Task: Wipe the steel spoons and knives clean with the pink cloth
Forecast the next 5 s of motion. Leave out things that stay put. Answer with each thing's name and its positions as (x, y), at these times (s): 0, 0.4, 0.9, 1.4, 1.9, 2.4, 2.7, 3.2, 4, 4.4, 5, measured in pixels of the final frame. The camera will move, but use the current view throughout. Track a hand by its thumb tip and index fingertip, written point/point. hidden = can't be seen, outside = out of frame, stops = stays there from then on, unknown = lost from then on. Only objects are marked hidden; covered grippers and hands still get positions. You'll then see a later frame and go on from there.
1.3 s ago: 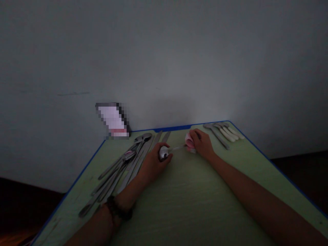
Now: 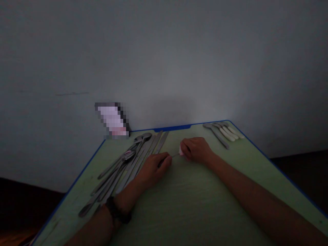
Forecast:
pink and white striped cloth: (182, 150) (173, 158) (185, 147) (192, 137) (201, 146) (201, 146) (201, 146) (201, 146) (201, 146) (201, 146) (189, 156)
steel spoon: (175, 156) (175, 158) (175, 153) (169, 138) (175, 148) (212, 118) (218, 126) (217, 131) (217, 131) (217, 131) (219, 136)
left hand: (172, 158)/(167, 168) (175, 162)/(177, 167) (169, 150)/(172, 164) (157, 144)/(163, 155) (174, 155)/(173, 156) (176, 162)/(179, 154) (178, 163)/(181, 160) (179, 164)/(182, 162) (179, 165)/(182, 162) (179, 164)/(182, 163) (175, 161)/(179, 159)
right hand: (181, 146)/(183, 149) (172, 155)/(174, 157) (183, 140)/(185, 142) (195, 129)/(192, 135) (179, 145)/(177, 143) (214, 122)/(214, 125) (217, 126)/(218, 129) (218, 134)/(217, 134) (220, 137)/(219, 134) (220, 139)/(219, 135) (190, 139)/(189, 135)

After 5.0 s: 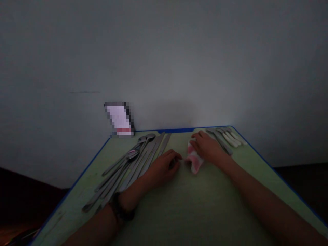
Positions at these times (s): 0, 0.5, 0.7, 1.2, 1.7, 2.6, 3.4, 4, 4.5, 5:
pink and white striped cloth: (194, 158) (186, 160) stops
bunch of steel spoons and knives: (130, 167) (130, 167) (131, 168) (129, 169) (131, 167) (136, 165) (138, 163) (140, 160) stops
left hand: (178, 162)/(182, 160) (131, 162)/(129, 156) (129, 161)/(128, 159) (135, 154)/(129, 160) (141, 151)/(138, 152) (137, 149)/(134, 150) (155, 151)/(147, 146) (158, 150)/(153, 145) (163, 156)/(156, 146) (161, 155)/(158, 146)
right hand: (193, 141)/(193, 138) (188, 146)/(187, 144) stops

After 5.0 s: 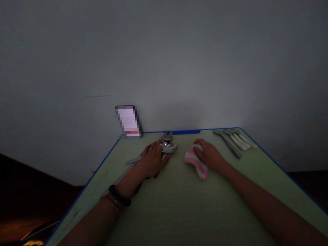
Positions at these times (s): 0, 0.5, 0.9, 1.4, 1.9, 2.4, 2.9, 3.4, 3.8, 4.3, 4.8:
pink and white striped cloth: (196, 162) (196, 162) (196, 162) (196, 162) (195, 161) (196, 153) (195, 147) (190, 141) (195, 139) (202, 138) (198, 145)
steel spoon: hidden hidden hidden hidden hidden (158, 150) (174, 155) (167, 157) (178, 162) stops
bunch of steel spoons and knives: (151, 161) (152, 159) (151, 159) (151, 159) (148, 158) (147, 157) (144, 162) stops
left hand: (169, 156)/(166, 147) (169, 155)/(166, 147) (170, 155)/(167, 146) (167, 153)/(165, 146) (161, 153)/(160, 145) (164, 144)/(164, 142) (179, 155)/(177, 156) (165, 161)/(165, 161) (178, 165)/(175, 166) (180, 158)/(179, 168) (183, 156)/(181, 167)
right hand: (195, 148)/(194, 144) (195, 148)/(194, 147) (195, 148)/(194, 147) (195, 148)/(194, 147) (194, 148)/(193, 147) (199, 143)/(198, 135) (202, 142)/(199, 139) (194, 154)/(193, 143) (201, 140)/(198, 139) (210, 136)/(208, 135) (209, 136)/(202, 135)

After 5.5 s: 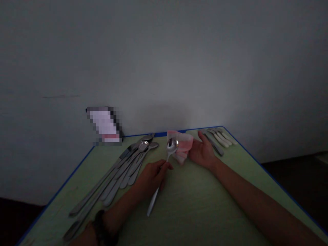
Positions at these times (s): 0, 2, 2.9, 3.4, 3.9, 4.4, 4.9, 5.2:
pink and white striped cloth: (181, 146) hidden (186, 146) (186, 145) (185, 147) (184, 149) (189, 144) (188, 144)
steel spoon: (164, 171) (177, 163) (178, 161) (178, 160) stops
left hand: (170, 164)/(172, 171) (174, 173)/(174, 174) (174, 175)/(175, 174) (174, 171)/(176, 170) (173, 171)/(176, 169) (174, 170)/(175, 171) (173, 173)/(175, 170) (173, 174)/(176, 171)

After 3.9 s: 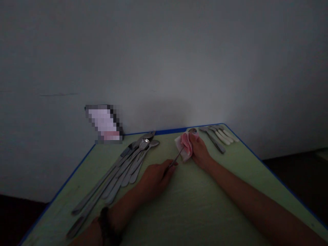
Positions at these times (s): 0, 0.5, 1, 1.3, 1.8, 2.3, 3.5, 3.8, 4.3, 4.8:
steel spoon: (178, 155) (178, 154) (181, 154) (180, 156) (181, 158) (180, 159) (187, 156) (186, 158) (186, 156) (184, 155)
left hand: (174, 168)/(177, 166) (175, 168)/(176, 168) (174, 171)/(176, 168) (174, 171)/(177, 169) (178, 181)/(180, 163) (179, 182)/(184, 167) (179, 184)/(190, 180) (177, 186)/(191, 180) (179, 186)/(190, 173) (177, 184)/(189, 173)

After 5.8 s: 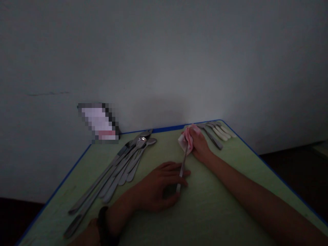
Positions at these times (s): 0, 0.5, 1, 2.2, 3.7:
pink and white striped cloth: (188, 139) (184, 142) (186, 141) (183, 145) (185, 144)
steel spoon: (184, 161) (183, 164) (178, 156) (181, 154) (179, 149)
left hand: (178, 198)/(190, 186) (179, 205)/(191, 179) (168, 182)/(185, 172) (176, 185)/(188, 175) (165, 176)/(182, 176)
right hand: (191, 128)/(188, 132) (183, 133)/(181, 137) (187, 131)/(183, 134) (185, 132)/(182, 138) (186, 130)/(182, 137)

